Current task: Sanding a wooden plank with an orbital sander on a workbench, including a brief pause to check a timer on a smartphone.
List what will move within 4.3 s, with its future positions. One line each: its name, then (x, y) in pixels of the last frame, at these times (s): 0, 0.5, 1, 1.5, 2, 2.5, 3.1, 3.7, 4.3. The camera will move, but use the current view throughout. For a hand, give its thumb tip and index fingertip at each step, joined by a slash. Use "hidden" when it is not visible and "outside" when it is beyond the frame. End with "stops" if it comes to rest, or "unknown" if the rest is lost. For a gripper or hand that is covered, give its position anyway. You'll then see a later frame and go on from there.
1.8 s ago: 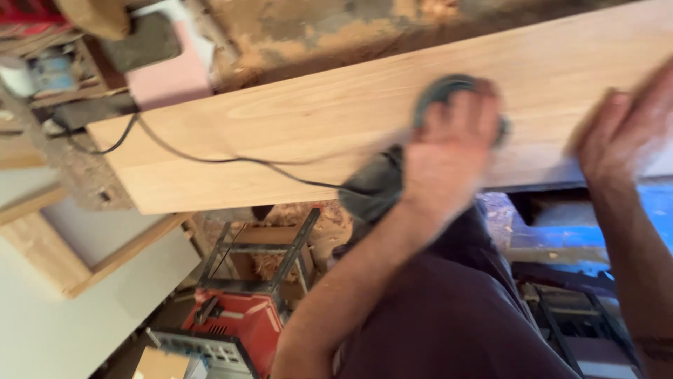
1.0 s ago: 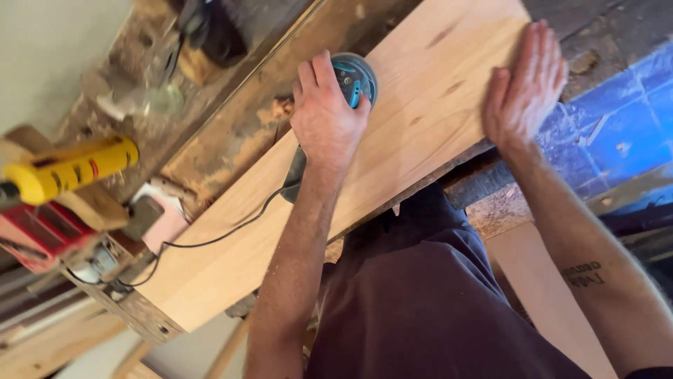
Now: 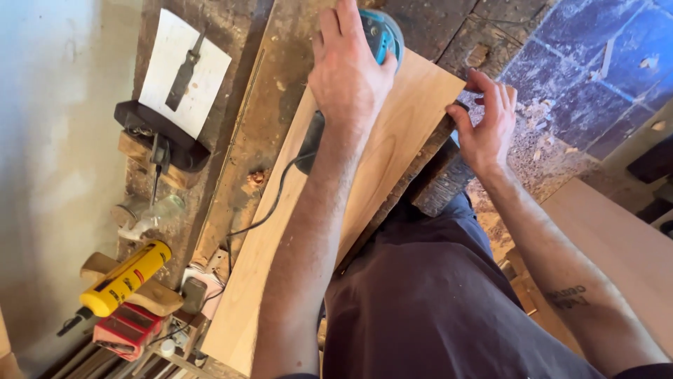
teal orbital sander: (366, 53) (438, 100) (377, 72) (400, 73) (441, 98) (432, 103) (436, 103) (420, 126) (434, 104)
left hand: (391, 53)/outside (469, 112)/(447, 50) (398, 67)/(355, 19) (426, 68)/(385, 15) (460, 104)/(441, 50) (458, 110)/(436, 49) (464, 113)/(441, 55) (443, 136)/(420, 89) (463, 111)/(440, 52)
right hand: (448, 105)/(473, 73) (491, 122)/(493, 96) (497, 116)/(490, 87) (486, 121)/(473, 80) (485, 129)/(474, 87) (481, 131)/(469, 90) stops

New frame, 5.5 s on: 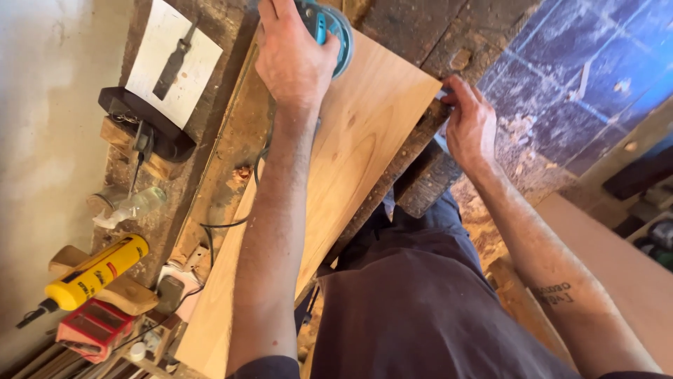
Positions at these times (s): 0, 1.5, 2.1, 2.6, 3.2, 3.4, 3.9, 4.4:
teal orbital sander: (316, 44) (336, 198) (351, 80) (344, 81) (332, 204) (310, 235) (282, 281) (307, 236)
left hand: (333, 31)/outside (366, 200)/(337, 156) (389, 79)/(342, 36) (376, 80)/(322, 34) (362, 209)/(322, 181) (333, 238)/(296, 215) (301, 276)/(278, 266) (338, 234)/(315, 216)
right hand: (464, 108)/(444, 80) (447, 100)/(431, 88) (457, 116)/(437, 91) (461, 109)/(442, 90) (430, 105)/(435, 99) (409, 122)/(415, 111) (257, 289)/(253, 280) (290, 231)/(280, 223)

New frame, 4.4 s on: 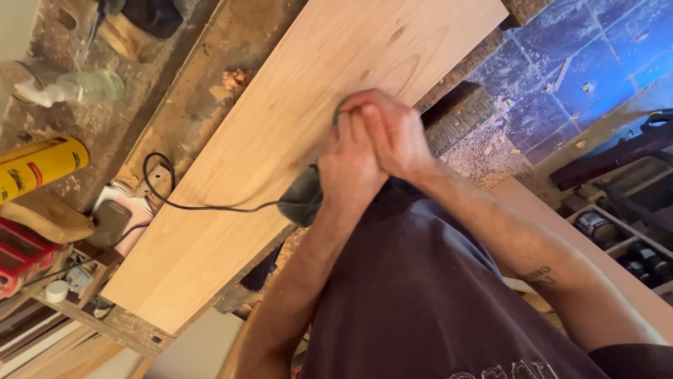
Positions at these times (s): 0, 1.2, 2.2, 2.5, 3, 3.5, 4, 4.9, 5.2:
teal orbital sander: (355, 137) (342, 159) (315, 183) (370, 123) (434, 29) (347, 70) (253, 199) (340, 95) (376, 36)
left hand: (373, 151)/(355, 123) (376, 172)/(349, 127) (345, 195)/(322, 142) (397, 150)/(385, 84) (470, 77)/outside (382, 95)/(355, 25) (291, 202)/(249, 163) (375, 114)/(339, 54) (409, 64)/outside
right hand: (367, 107)/(343, 103) (352, 126)/(333, 124) (321, 148)/(299, 146) (400, 78)/(369, 76) outside (355, 4)/(336, 22) (232, 162)/(220, 169) (339, 42)/(326, 50) outside

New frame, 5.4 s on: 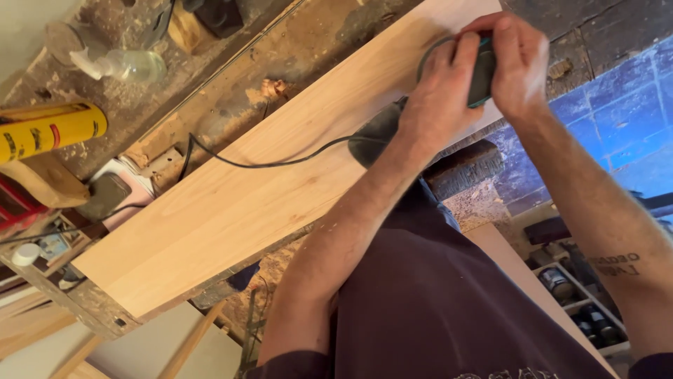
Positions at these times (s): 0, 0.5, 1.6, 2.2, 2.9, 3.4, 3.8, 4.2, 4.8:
teal orbital sander: (454, 79) (397, 125) (199, 299) (163, 323) (247, 270) (326, 239) (283, 265) (216, 298) (133, 347)
left hand: (483, 114)/(474, 43) (435, 152)/(414, 94) (236, 282)/(198, 268) (184, 317)/(141, 311) (281, 260)/(239, 245) (341, 224)/(326, 212) (293, 254)/(284, 249) (228, 290)/(210, 281) (157, 336)/(117, 329)
right hand: (499, 22)/(466, 33) (424, 81)/(401, 88) (173, 293)/(171, 280) (157, 337)/(151, 312) (249, 282)/(253, 249) (345, 247)/(335, 219) (305, 275)/(300, 245) (223, 311)/(224, 282) (131, 354)/(134, 327)

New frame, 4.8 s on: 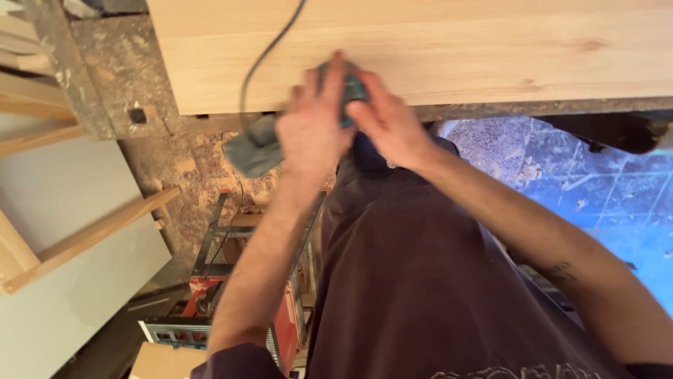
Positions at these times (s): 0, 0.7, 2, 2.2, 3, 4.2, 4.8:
teal orbital sander: (328, 103) (204, 78) (544, 19) outside outside outside outside
left hand: (353, 112)/(339, 53) (219, 79)/(169, 44) (552, 23)/outside (503, 11)/outside outside outside outside
right hand: (351, 103)/(351, 71) (584, 84)/(620, 64) (626, 76)/outside (623, 75)/outside (644, 68)/outside (669, 78)/outside outside

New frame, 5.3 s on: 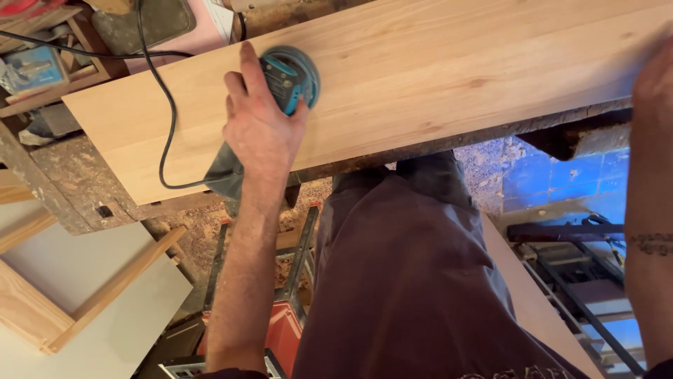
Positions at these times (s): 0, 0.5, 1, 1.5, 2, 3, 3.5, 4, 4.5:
teal orbital sander: (280, 89) (443, 62) outside outside outside outside outside outside outside
left hand: (307, 99)/(245, 50) (450, 85)/(437, 25) (633, 8)/outside outside outside (662, 74)/(665, 23) (635, 89)/(636, 43) (666, 78)/(668, 35) (636, 65)/(653, 15)
right hand: (665, 63)/outside outside outside outside outside outside outside outside outside

